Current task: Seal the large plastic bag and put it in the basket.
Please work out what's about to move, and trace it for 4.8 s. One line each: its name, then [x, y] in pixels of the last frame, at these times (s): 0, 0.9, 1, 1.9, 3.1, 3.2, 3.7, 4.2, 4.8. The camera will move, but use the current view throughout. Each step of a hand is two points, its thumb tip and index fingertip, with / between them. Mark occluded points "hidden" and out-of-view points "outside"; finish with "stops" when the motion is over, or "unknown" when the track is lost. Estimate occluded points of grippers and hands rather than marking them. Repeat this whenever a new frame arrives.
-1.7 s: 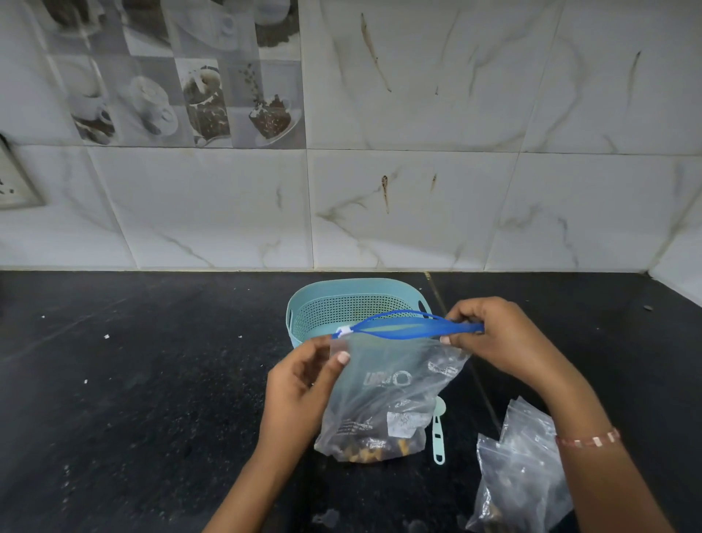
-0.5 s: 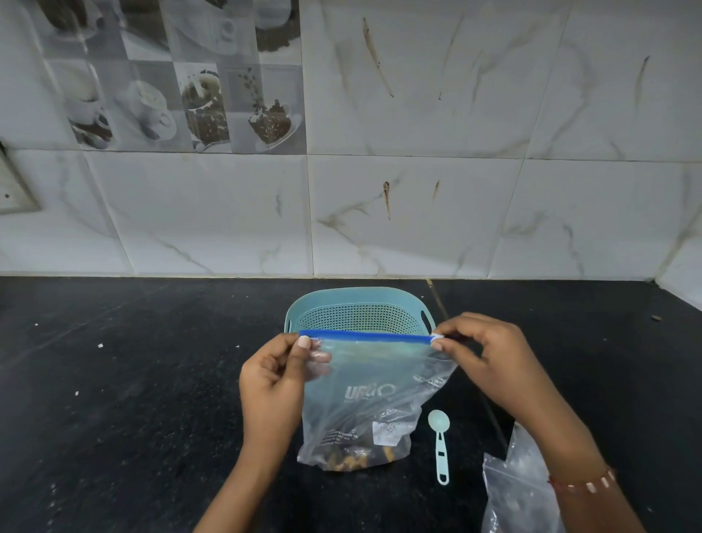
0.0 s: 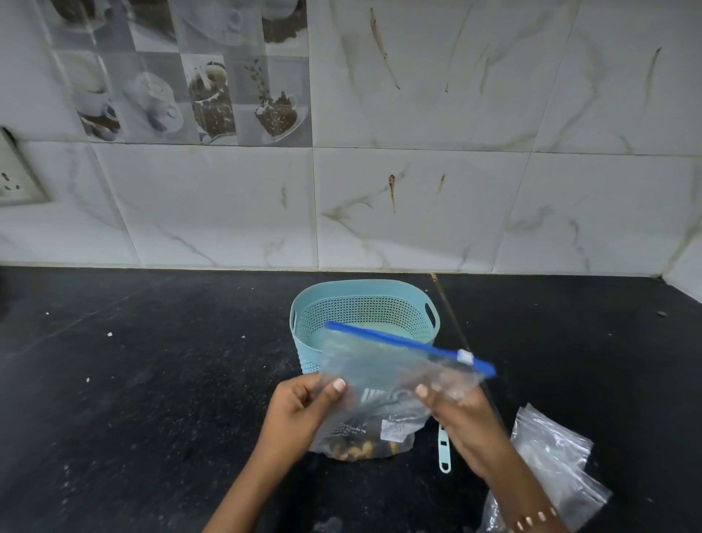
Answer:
large zip bag with blue seal: [378, 393] [378, 441] [378, 464] [370, 468] [370, 462] [369, 461] [367, 441] [366, 415] [359, 314]
left hand: [354, 378]/[355, 391] [325, 423]/[323, 457] [327, 447]/[325, 460] [353, 470]/[345, 436] [342, 511]/[354, 422] [334, 512]/[352, 424] [335, 453]/[356, 425] [320, 404]/[336, 405] [311, 297]/[319, 298]
right hand: [409, 387]/[407, 376] [417, 437]/[427, 457] [415, 457]/[428, 441] [379, 471]/[391, 415] [398, 492]/[378, 417] [397, 485]/[379, 416] [409, 433]/[382, 414] [400, 413]/[400, 411] [392, 300]/[399, 290]

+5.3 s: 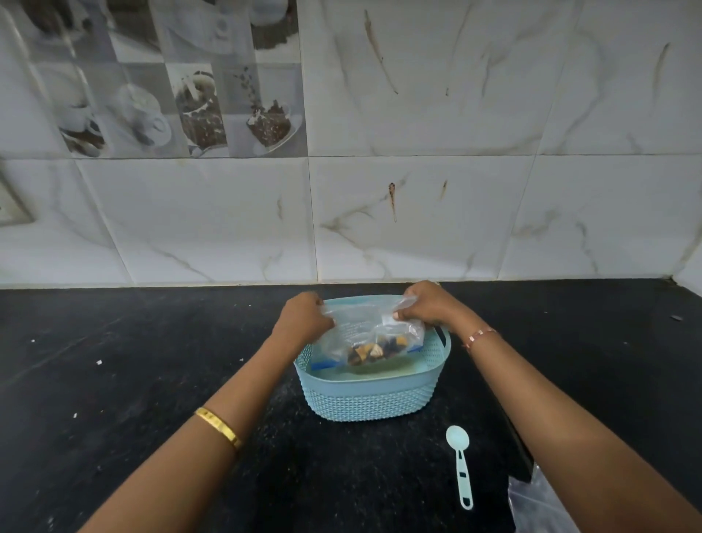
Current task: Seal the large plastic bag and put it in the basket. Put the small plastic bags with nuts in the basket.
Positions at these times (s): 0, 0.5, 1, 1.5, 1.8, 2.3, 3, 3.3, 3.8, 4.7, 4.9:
large zip bag with blue seal: [367, 335] [370, 345] [371, 346] [380, 348] [367, 336] stops
pair of small clear nut bags: [535, 509] [535, 509] [535, 509] [535, 509] [535, 509] outside [535, 523] [521, 496] [435, 369] [367, 352] [367, 353]
left hand: [327, 320]/[322, 311] [339, 320]/[330, 312] [329, 320]/[336, 316] [356, 319]/[359, 319] [460, 354]/[464, 357] [534, 497]/[529, 463] [533, 491]/[543, 500] [517, 475]/[526, 483] [404, 351]/[411, 355] [329, 330]/[334, 334] [320, 329]/[325, 331]
right hand: [392, 317]/[403, 315] [409, 307]/[399, 299] [404, 316]/[392, 315] [402, 317]/[397, 319] [475, 336]/[473, 338] [559, 521]/[565, 516] [605, 521]/outside [572, 480]/[573, 489] [478, 340]/[478, 341] [398, 335]/[391, 341] [404, 333]/[395, 336]

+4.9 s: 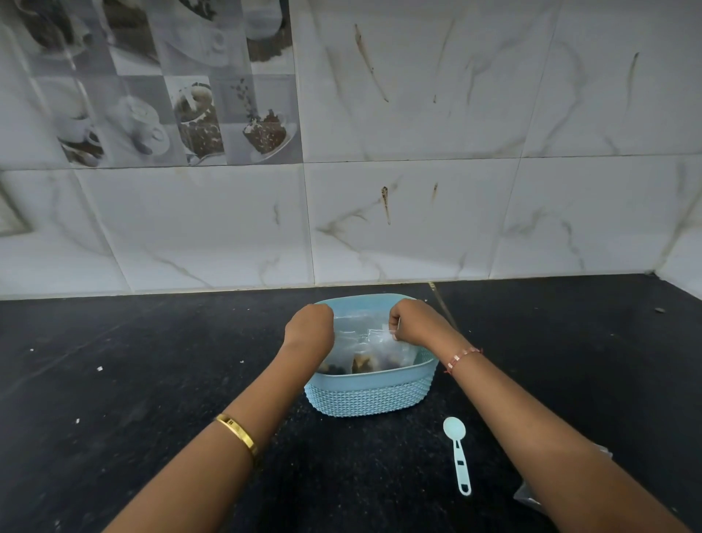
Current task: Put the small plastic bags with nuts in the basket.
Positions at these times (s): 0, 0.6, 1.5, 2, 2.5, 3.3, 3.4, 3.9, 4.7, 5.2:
pair of small clear nut bags: [365, 352] [380, 348] [359, 348] [359, 348] [359, 348] hidden hidden hidden hidden hidden
pair of small clear nut bags: [537, 492] [537, 492] [560, 475] [551, 466] [511, 368] [368, 347] [367, 350] [375, 352] [366, 352] [366, 352]
light teal measuring spoon: [458, 454] [458, 454] [458, 454] [458, 454] [458, 454] [458, 454] [458, 454] [458, 454] [459, 459] [439, 449]
left hand: [319, 329]/[324, 330] [360, 307]/[363, 304] [544, 465]/[541, 450] [527, 448]/[527, 451] [477, 348]/[488, 350] [334, 334]/[346, 329] [331, 336]/[346, 329] [345, 322]/[352, 316] [442, 447]/[459, 421] [424, 423]/[424, 419]
right hand: [401, 330]/[392, 333] [396, 321]/[397, 318] [607, 469]/[613, 465] [586, 448]/[599, 471] [538, 339]/[531, 328] [397, 327]/[386, 327] [398, 333]/[388, 333] [398, 323]/[389, 322] [463, 464]/[470, 468] [451, 455]/[443, 450]

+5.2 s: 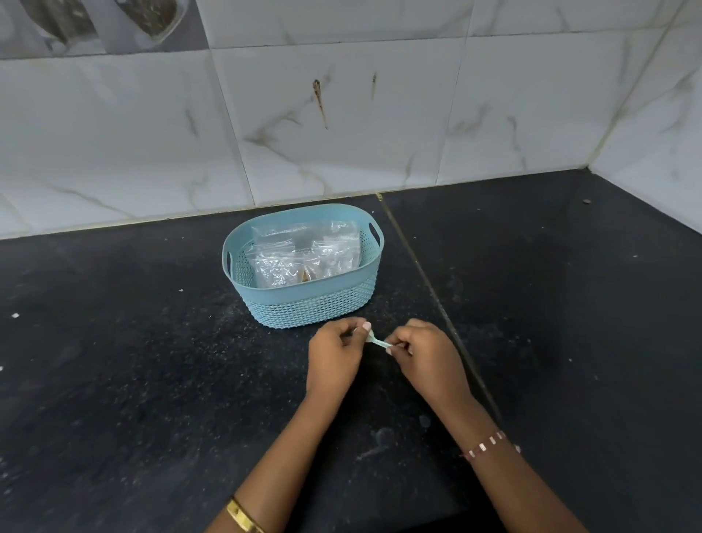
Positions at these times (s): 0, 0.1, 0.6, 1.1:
light teal measuring spoon: [377, 342] [372, 340] [323, 337] [330, 335]
left hand: [365, 322]/[366, 319] [353, 326]/[352, 321] [314, 340]/[317, 328] [240, 308]/[242, 301]
right hand: [390, 345]/[383, 342] [381, 341]/[373, 336] [351, 345]/[343, 344] [382, 266]/[388, 255]

